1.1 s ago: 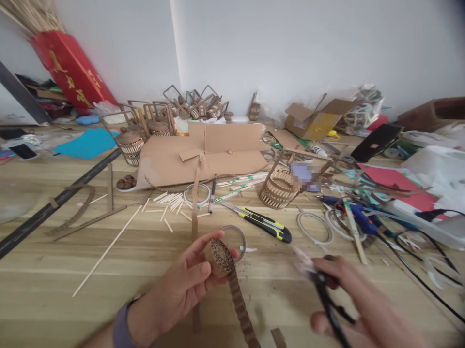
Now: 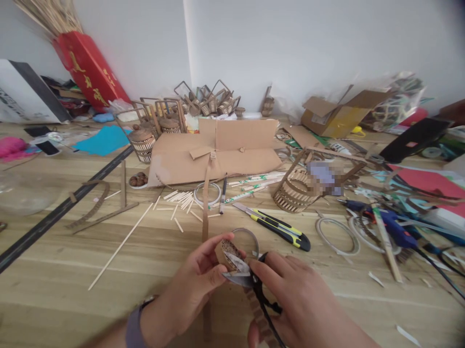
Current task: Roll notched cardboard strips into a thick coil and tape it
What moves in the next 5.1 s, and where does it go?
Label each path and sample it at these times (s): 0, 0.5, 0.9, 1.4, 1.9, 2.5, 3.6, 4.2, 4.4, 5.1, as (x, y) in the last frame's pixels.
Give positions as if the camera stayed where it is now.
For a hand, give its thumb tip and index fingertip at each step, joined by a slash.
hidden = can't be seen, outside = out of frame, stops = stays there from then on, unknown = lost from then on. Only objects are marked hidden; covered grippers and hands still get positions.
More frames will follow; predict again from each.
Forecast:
black-handled scissors: (256, 281) (255, 284) (256, 284) (258, 276) (254, 274) (253, 278) (256, 277) (254, 279) (254, 283) (293, 270)
left hand: (229, 270)/(232, 236) (229, 273)/(233, 237) (230, 274)/(234, 238) (225, 272)/(226, 234) (224, 274)/(225, 235) (229, 274)/(225, 236) (232, 280)/(227, 239) (232, 276)/(225, 238) stops
right hand: (262, 300)/(242, 267) (246, 308)/(246, 276) (245, 310)/(251, 283) (267, 294)/(247, 268) (273, 294)/(246, 270) (258, 286)/(246, 275) (272, 287)/(250, 274) (268, 288)/(250, 277) (266, 289)/(253, 284) (292, 263)/(280, 257)

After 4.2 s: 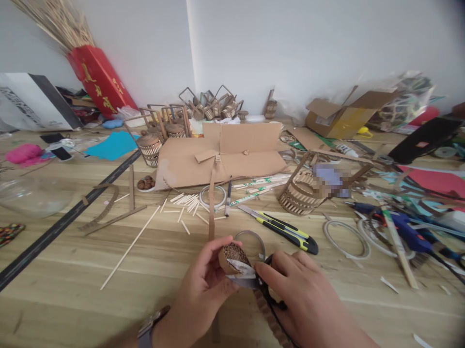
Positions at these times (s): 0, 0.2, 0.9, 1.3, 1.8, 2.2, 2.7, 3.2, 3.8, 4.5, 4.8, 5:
coiled brown cardboard strip: (232, 259) (233, 260) (233, 260) (234, 263) (233, 267) (237, 268) (244, 281) (243, 280) (243, 283) (248, 277) (249, 281) (249, 281)
black-handled scissors: (262, 281) (262, 285) (301, 273) (329, 282) stops
left hand: (240, 278)/(232, 240) (239, 279)/(231, 241) (237, 278)/(233, 239) (235, 270)/(237, 242) (233, 259)/(236, 268) (239, 263)/(237, 265) (245, 279)/(241, 279) (250, 282)/(237, 278) (237, 294)/(242, 296) (238, 282)/(244, 285) (237, 288)/(247, 284) (239, 286)/(250, 275)
right hand: (275, 291)/(257, 280) (274, 293)/(261, 287) (300, 266)/(287, 260) (349, 289)/(327, 269) (256, 309)/(241, 309) (256, 292)/(251, 289) (259, 291)/(259, 289) (252, 278)/(259, 299) (253, 288)/(265, 304) (252, 281)/(257, 293) (254, 285)/(249, 292) (255, 283)/(248, 283)

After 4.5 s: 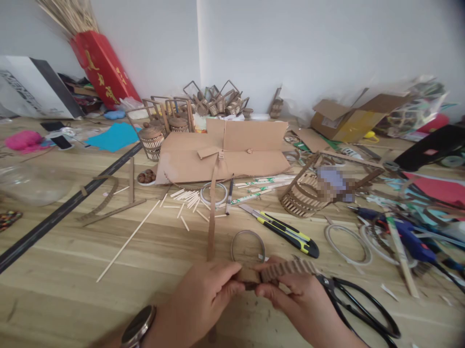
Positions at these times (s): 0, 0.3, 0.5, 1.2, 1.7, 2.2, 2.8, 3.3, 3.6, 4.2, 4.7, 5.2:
coiled brown cardboard strip: (247, 277) (248, 282) (248, 281) (249, 276) (251, 271) (252, 274) (250, 271) (245, 284) (247, 286) (247, 289) (247, 289) (239, 280)
left hand: (237, 282)/(242, 285) (235, 288)/(245, 284) (237, 286)/(249, 276) (236, 284)/(244, 278) (238, 276)/(249, 261) (236, 276)/(250, 264) (239, 285)/(251, 245) (247, 301)/(255, 261) (251, 307)/(264, 270) (260, 317)/(267, 270) (262, 315)/(261, 268) (248, 307)/(248, 267)
right hand: (252, 282)/(255, 294) (253, 286)/(247, 292) (255, 284)/(246, 283) (252, 282)/(249, 286) (262, 274)/(262, 291) (253, 275)/(268, 302) (247, 277)/(261, 301) (241, 294)/(255, 305) (246, 299)/(256, 284) (249, 291)/(264, 299) (255, 270)/(266, 286) (263, 267)/(250, 266)

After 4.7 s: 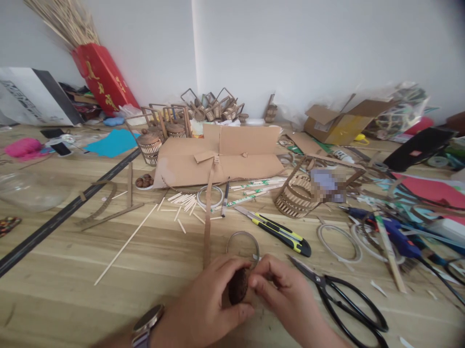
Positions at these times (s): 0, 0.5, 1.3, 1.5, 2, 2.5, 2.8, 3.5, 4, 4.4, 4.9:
coiled brown cardboard strip: (240, 287) (233, 279) (233, 293) (231, 287) (233, 286) (239, 293) (240, 296) (249, 299) (238, 275) (244, 278) (248, 283)
thin roll of double-sided tape: (243, 251) (243, 250) (237, 245) (235, 238) (229, 238) (232, 244) (236, 249) (240, 251) (231, 230) (227, 240) (227, 240)
small white piece of tape: hidden hidden hidden hidden hidden hidden hidden hidden (273, 249) (255, 276) (252, 279)
left hand: (254, 312)/(254, 267) (241, 304)/(242, 267) (245, 332)/(246, 274) (241, 314)/(244, 268) (237, 308)/(244, 266) (242, 319)/(251, 270) (253, 329)/(254, 273) (266, 347)/(259, 278) (251, 300)/(246, 259) (257, 310)/(252, 264) (263, 318)/(259, 266)
right hand: (248, 268)/(259, 284) (258, 267)/(245, 266) (263, 258)/(256, 256) (262, 267)/(258, 272) (269, 253)/(260, 244) (259, 267)/(245, 264) (257, 261)/(250, 266) (260, 259)/(256, 268) (279, 249)/(274, 249) (266, 277)/(254, 277) (259, 279)/(248, 275)

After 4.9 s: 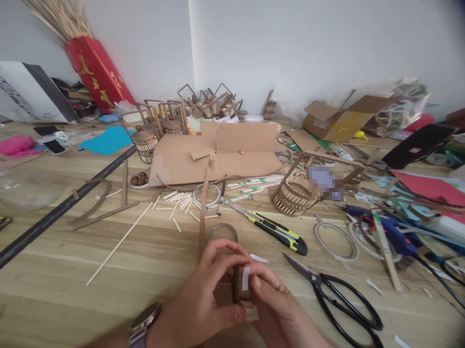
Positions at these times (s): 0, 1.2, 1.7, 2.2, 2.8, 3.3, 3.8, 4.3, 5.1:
coiled brown cardboard strip: (242, 283) (236, 282) (234, 284) (232, 278) stops
small white piece of tape: (246, 279) (242, 272) (240, 275) (239, 272) (238, 270) (238, 272) (236, 269) stops
left hand: (256, 319)/(254, 266) (229, 301)/(246, 262) (227, 301)/(245, 264) (222, 289)/(242, 261) (221, 288)/(241, 261) (220, 288)/(242, 261) (218, 289)/(238, 261) (218, 289)/(239, 263) (220, 288)/(239, 259)
right hand: (253, 280)/(242, 275) (240, 280)/(241, 258) (239, 282)/(233, 269) (248, 272)/(244, 280) (246, 274)/(240, 281) (249, 271)/(243, 281) (245, 272)/(238, 280) (248, 272)/(238, 281) (249, 272)/(243, 285)

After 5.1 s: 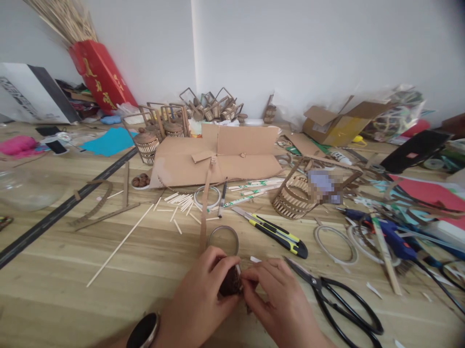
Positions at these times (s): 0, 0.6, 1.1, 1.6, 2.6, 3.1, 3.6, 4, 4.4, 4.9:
coiled brown cardboard strip: (231, 280) (232, 283) (231, 280) (233, 285) (232, 289) (228, 272) (226, 270) (219, 257) (218, 254) (211, 247)
left hand: (220, 290)/(240, 261) (222, 294)/(238, 258) (222, 291)/(235, 254) (224, 296)/(238, 263) (226, 307)/(243, 267) (240, 290)/(228, 253) (235, 274)/(234, 270) (227, 256)/(226, 260) (225, 250)/(223, 260) (217, 241)/(217, 250)
right hand: (250, 275)/(244, 287) (254, 278)/(249, 290) (250, 276)/(242, 283) (254, 281)/(251, 295) unknown

